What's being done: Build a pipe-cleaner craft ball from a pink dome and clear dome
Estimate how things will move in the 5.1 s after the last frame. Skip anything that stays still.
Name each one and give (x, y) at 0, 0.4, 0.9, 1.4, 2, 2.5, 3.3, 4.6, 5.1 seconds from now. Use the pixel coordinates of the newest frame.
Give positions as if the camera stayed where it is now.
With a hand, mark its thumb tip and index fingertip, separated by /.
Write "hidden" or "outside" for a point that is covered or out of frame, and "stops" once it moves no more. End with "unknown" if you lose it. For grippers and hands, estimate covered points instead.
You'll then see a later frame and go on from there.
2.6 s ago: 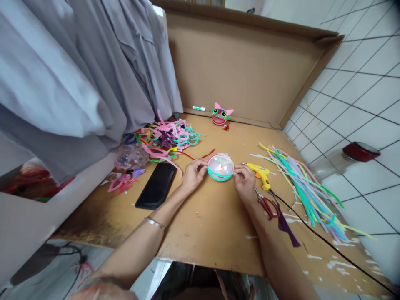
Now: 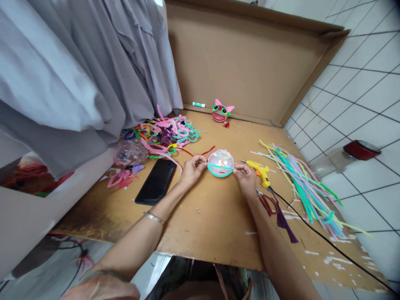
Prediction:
left hand: (208, 164)/(206, 164) (206, 164)/(207, 167) (208, 166)/(209, 166) (214, 170)/(210, 166) (213, 170)/(209, 166) (215, 174)/(208, 166) (213, 168)/(209, 165) (208, 166)/(206, 165) (209, 165)/(206, 164)

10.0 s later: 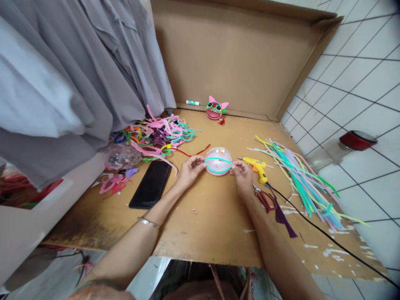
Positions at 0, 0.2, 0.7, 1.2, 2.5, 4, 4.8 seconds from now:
teal pipe cleaner loop: (218, 163) (218, 163) (219, 163) (219, 166) (217, 165) (217, 170) (218, 181)

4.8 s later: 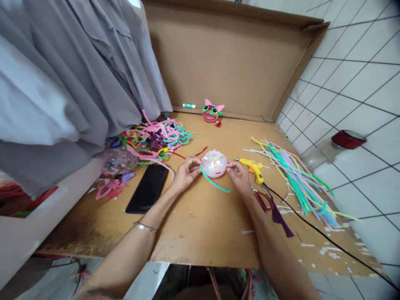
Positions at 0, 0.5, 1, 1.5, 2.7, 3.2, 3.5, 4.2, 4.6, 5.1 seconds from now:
teal pipe cleaner loop: (214, 183) (214, 185) (215, 186) (218, 176) (217, 166) stops
right hand: (226, 168)/(228, 168) (226, 166)/(228, 165) (219, 189)/(222, 179) (226, 184)/(222, 179) (232, 163)/(230, 166) (228, 167)/(230, 165) (227, 167)/(229, 166) (227, 167)/(227, 167) (226, 167)/(228, 169) (227, 170)/(229, 170)

